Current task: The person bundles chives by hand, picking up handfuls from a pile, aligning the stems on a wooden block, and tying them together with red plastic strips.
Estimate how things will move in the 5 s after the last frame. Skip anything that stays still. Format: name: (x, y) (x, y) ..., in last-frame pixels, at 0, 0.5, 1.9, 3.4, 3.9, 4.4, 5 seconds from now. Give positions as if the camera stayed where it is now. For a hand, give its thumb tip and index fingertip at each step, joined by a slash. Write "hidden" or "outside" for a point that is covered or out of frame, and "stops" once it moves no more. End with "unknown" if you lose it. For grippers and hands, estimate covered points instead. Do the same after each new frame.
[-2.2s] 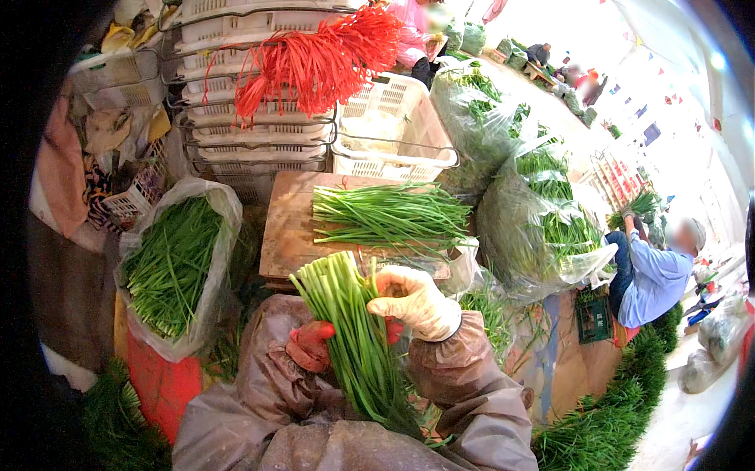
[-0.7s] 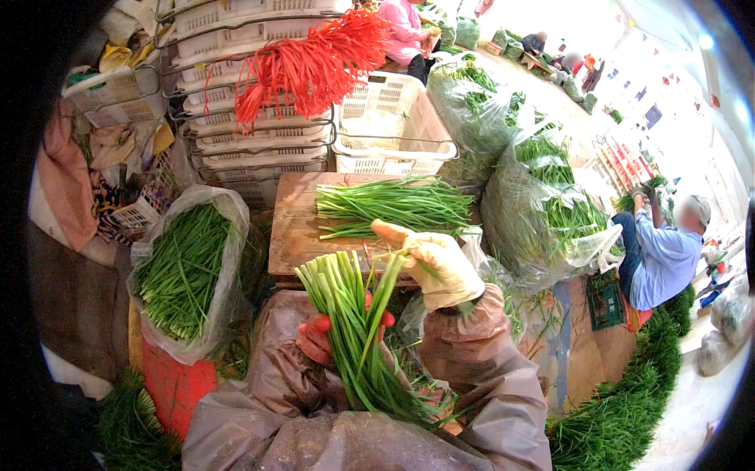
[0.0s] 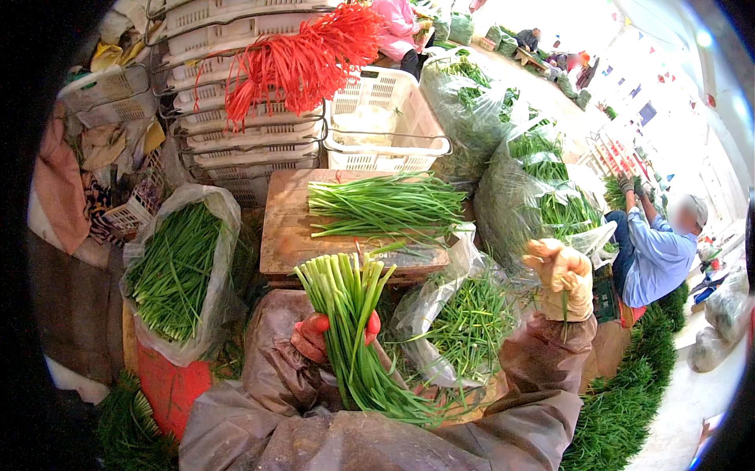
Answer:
bunch of green chives: (353, 336) (367, 330) (360, 330) (361, 330) (356, 321) (350, 240) (369, 222)
left hand: (324, 315)/(373, 327) (343, 315)/(392, 292) (337, 318)/(385, 300) (345, 313)/(380, 278) (349, 300)/(360, 273) (339, 243)/(342, 223) (353, 238)/(365, 250)
right hand: (566, 276)/(555, 285) (383, 272)/(374, 229) (367, 289)/(368, 278) (569, 245)/(567, 240) (344, 313)/(371, 249) (366, 264)/(361, 221) (381, 244)/(370, 203)

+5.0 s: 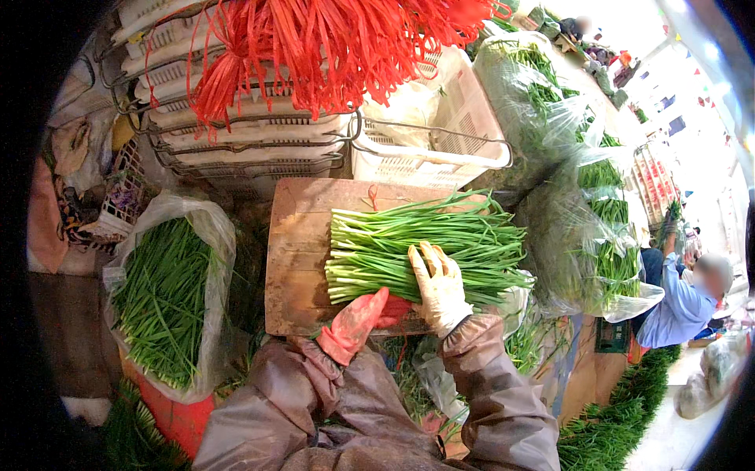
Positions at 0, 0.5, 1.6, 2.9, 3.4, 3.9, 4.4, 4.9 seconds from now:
bunch of green chives: hidden hidden hidden (141, 323) (146, 342) hidden (208, 351) (234, 301)
left hand: (384, 292)/(397, 301) (398, 314)/(406, 325) (150, 377)/(132, 367) (143, 351)/(111, 338) (160, 332)/(126, 311) (158, 467)/(141, 416) (255, 419)/(259, 372) (292, 333)/(285, 284)
right hand: (419, 299)/(412, 249) (404, 320)/(402, 281) (203, 352)/(186, 364) (147, 325)/(119, 295) (145, 364)/(114, 319) unknown

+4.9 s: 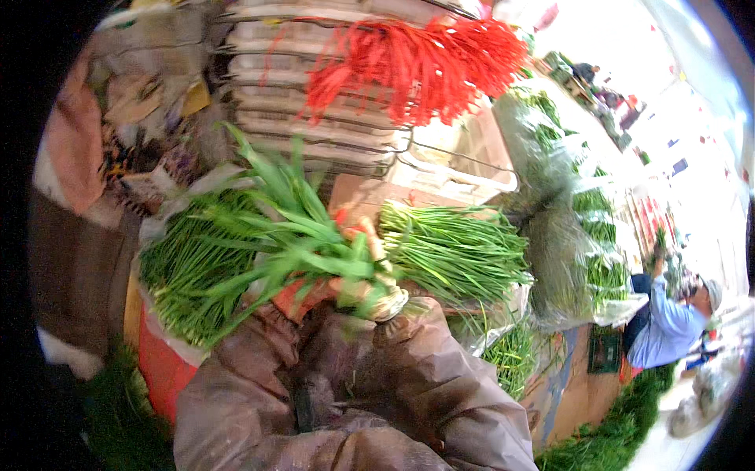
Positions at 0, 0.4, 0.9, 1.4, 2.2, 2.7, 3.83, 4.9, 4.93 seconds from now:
bunch of green chives: (319, 241) (437, 239) (458, 395) (444, 376) (421, 392) (441, 376) (427, 383) (430, 388) (431, 390)
left hand: (356, 279)/(359, 238) (400, 293)/(403, 249) (460, 347)/(487, 352) (441, 406)/(445, 383) (407, 428)/(412, 413) (408, 391)/(441, 350) (415, 423)/(415, 411) stops
right hand: (348, 259)/(349, 229) (389, 262)/(402, 223) (442, 405)/(447, 397) (500, 378)/(517, 350) (490, 374)/(508, 350) (450, 400)/(454, 363) (485, 364)/(509, 346) (500, 383)/(506, 367) (506, 379)/(517, 364)

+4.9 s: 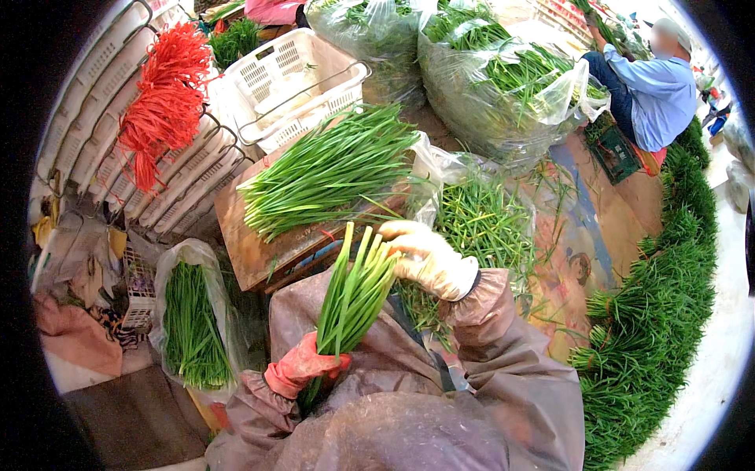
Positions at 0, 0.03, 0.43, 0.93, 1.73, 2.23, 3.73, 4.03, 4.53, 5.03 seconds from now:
bunch of green chives: (342, 316) (345, 316) (351, 324) (348, 330) (330, 324) (349, 323) (291, 167) (295, 172) hidden hidden
left hand: (347, 362)/(350, 347) (347, 361)/(350, 347) (355, 364)/(356, 350) (350, 375)/(353, 364) (339, 368)/(344, 348) (355, 354)/(371, 345) (274, 233)/(268, 216) (276, 230)/(273, 216) (268, 226)/(266, 222) (282, 248)/(287, 242)
right hand: (393, 272)/(389, 250) (397, 264)/(396, 240) (376, 294)/(370, 277) (444, 248)/(447, 219) (485, 249)/(496, 234) (370, 319)/(331, 276) (307, 175)/(276, 151) (303, 201)/(272, 167) (314, 215)/(299, 193) (311, 219)/(307, 213)

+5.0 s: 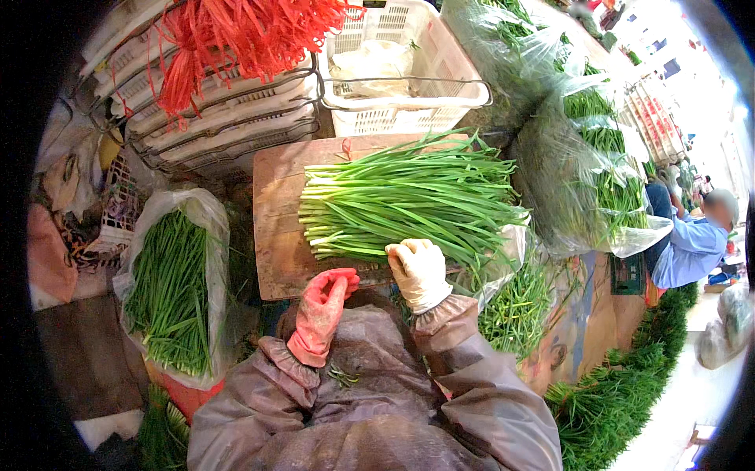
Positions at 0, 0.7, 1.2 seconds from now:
single chive stalk: hidden (310, 301) (266, 302)
left hand: (343, 277)/(350, 270) (316, 258)/(330, 265) (256, 287)/(271, 268)
right hand: (392, 256)/(392, 250) (370, 240)/(375, 187) (435, 256)/(453, 210)

